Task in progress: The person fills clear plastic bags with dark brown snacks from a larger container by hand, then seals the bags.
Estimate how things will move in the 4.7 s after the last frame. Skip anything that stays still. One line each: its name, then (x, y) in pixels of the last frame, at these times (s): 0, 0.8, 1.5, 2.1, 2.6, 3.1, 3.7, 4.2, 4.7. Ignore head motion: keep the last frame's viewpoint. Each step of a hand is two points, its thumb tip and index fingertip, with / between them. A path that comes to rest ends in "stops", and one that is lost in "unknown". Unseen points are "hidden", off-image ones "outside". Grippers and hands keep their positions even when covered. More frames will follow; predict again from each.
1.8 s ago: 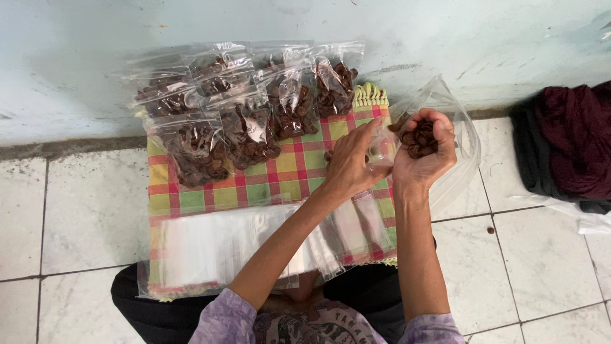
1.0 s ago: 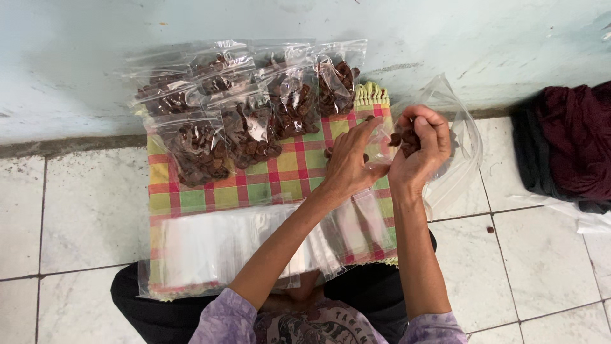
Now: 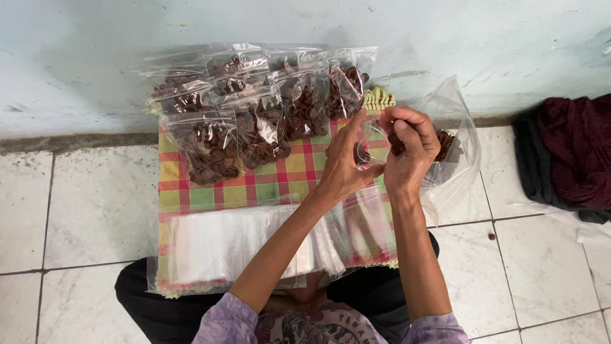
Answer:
small clear zip bag of brown snacks: (368, 149) (361, 148) (346, 139) (346, 141) (347, 143) (354, 140) (364, 138) (364, 145) (363, 150)
handful of dark brown snacks: (395, 140) (377, 122) hidden hidden hidden hidden hidden hidden hidden
left hand: (385, 169)/(363, 110) (385, 164)/(355, 108) (367, 153)/(331, 102) (368, 154)/(333, 101) (373, 160)/(335, 104) (366, 150)/(336, 102) (374, 164)/(342, 110) (345, 143)/(345, 129) (354, 159)/(355, 147)
right hand: (396, 125)/(395, 114) (417, 121)/(374, 105) (366, 122)/(373, 102) (377, 117)/(385, 104) (356, 128)/(345, 121) (377, 136)/(379, 135) (391, 146)/(387, 141) (384, 159)/(383, 156) (382, 154)/(378, 152)

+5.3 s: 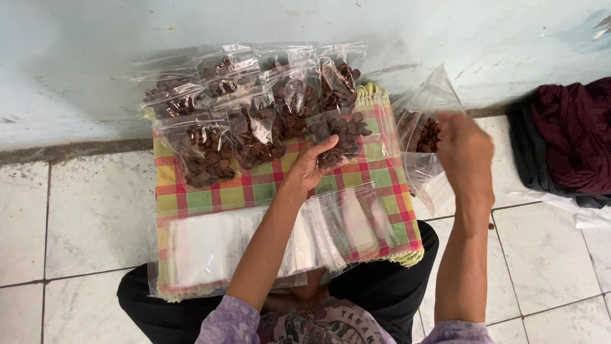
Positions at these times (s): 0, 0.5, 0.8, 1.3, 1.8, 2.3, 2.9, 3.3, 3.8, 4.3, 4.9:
handful of dark brown snacks: hidden hidden hidden hidden (438, 130) (410, 130) (404, 135) (399, 136) (407, 131) hidden hidden
right hand: (450, 119)/(441, 118) (404, 150)/(410, 144) (404, 151)/(411, 148) (410, 133)/(408, 128) (436, 128)/(439, 117) (400, 138)/(398, 121) (399, 143)/(391, 129) (399, 146)/(386, 130) (401, 143)/(390, 127) (405, 124)/(390, 109) (408, 134)/(412, 135)

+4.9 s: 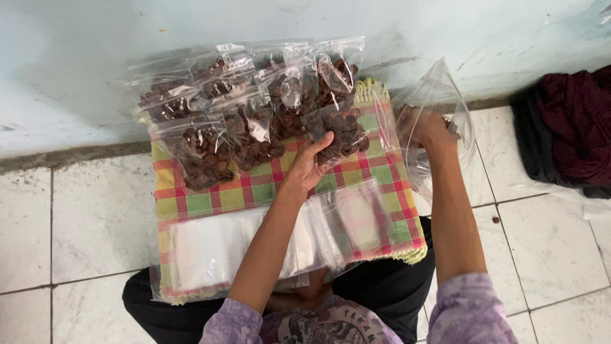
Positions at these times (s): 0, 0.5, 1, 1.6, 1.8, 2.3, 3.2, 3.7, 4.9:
handful of dark brown snacks: hidden hidden hidden hidden (426, 127) (427, 135) (406, 137) (395, 128) hidden
right hand: (409, 130)/(412, 130) (392, 128)/(402, 129) (408, 130)/(409, 126) (416, 120)/(421, 110) (433, 120)/(437, 110) (439, 130)/(437, 114) (398, 137)/(389, 128) (389, 132)/(379, 120) (389, 116)/(383, 109)

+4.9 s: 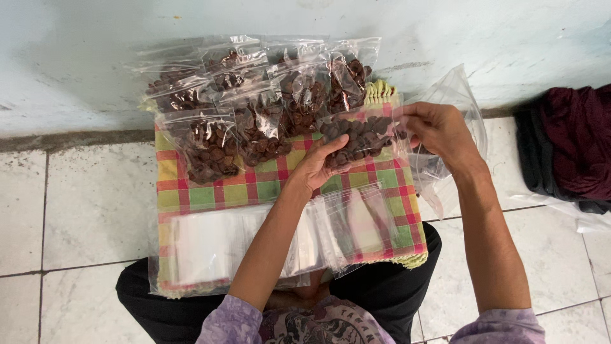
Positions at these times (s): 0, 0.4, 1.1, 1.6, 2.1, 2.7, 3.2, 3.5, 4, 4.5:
small clear zip bag of brown snacks: (360, 139) (357, 134) (349, 128) (345, 133) (331, 164) (332, 168) (331, 172) (332, 173) stops
left hand: (349, 136)/(349, 135) (345, 132)/(344, 134) (339, 132)/(334, 128) (315, 113)/(319, 117) (323, 178)/(324, 156) (327, 150)/(326, 138) (328, 165)/(327, 159) (329, 166)/(327, 160) (329, 168)/(328, 161) (336, 176)/(334, 161)
right hand: (404, 122)/(397, 113) (415, 103)/(415, 81) (382, 140)/(396, 91) (399, 126)/(401, 92) (354, 145)/(352, 111) (347, 150)/(347, 142) (345, 166)/(345, 160) (345, 165)/(344, 160) (356, 171)/(354, 165) (344, 172)/(343, 166)

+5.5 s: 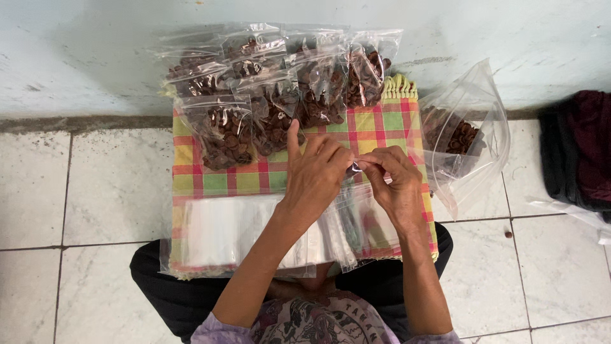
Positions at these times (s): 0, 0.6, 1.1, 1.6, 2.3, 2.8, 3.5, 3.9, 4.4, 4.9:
small clear zip bag of brown snacks: (349, 168) (346, 166) (339, 167) (331, 168) (320, 170) (317, 170) (326, 156) (360, 130) (373, 97) (374, 95)
left hand: (349, 156)/(346, 159) (337, 154)/(336, 156) (333, 157)/(331, 163) (325, 159)/(321, 163) (318, 158)/(314, 164) (314, 158)/(313, 160) (304, 150)/(308, 150) (312, 153)/(296, 118) (318, 172)/(321, 156) (338, 126)/(341, 114)
right hand: (362, 161)/(358, 157) (359, 157)/(358, 155) (344, 159)/(343, 160) (338, 159)/(335, 159) (328, 160)/(325, 161) (324, 156)/(321, 157) (343, 169)/(368, 140) (368, 144)/(370, 136) (385, 107)/(410, 88) (367, 114)/(412, 97)

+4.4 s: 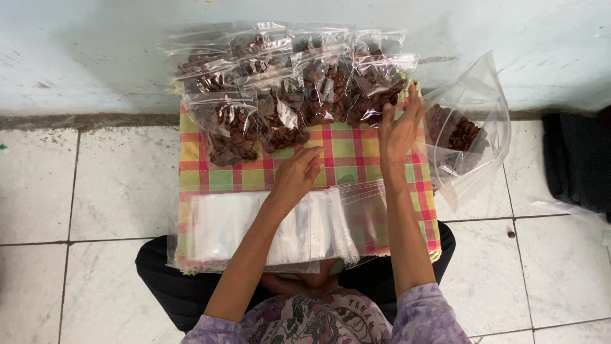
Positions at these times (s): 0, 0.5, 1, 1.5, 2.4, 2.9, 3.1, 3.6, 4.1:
small clear zip bag of brown snacks: (377, 94) (378, 92) (373, 113) (365, 126) (355, 119) (381, 85) stops
left hand: (322, 168)/(325, 152) (342, 123)/(345, 110) (368, 116)/(353, 96) (365, 141)/(358, 117) (354, 130)/(344, 120) (348, 144)/(345, 125) (347, 142)/(344, 124) (347, 144)/(351, 134) (366, 154)/(370, 144)
right hand: (388, 104)/(413, 85) (371, 110)/(416, 94) (394, 129)/(394, 125) (376, 106)/(394, 80) (374, 135)/(377, 127) (398, 98)/(407, 83) (396, 100)/(402, 85) (378, 163)/(384, 141) (342, 222)/(357, 190)

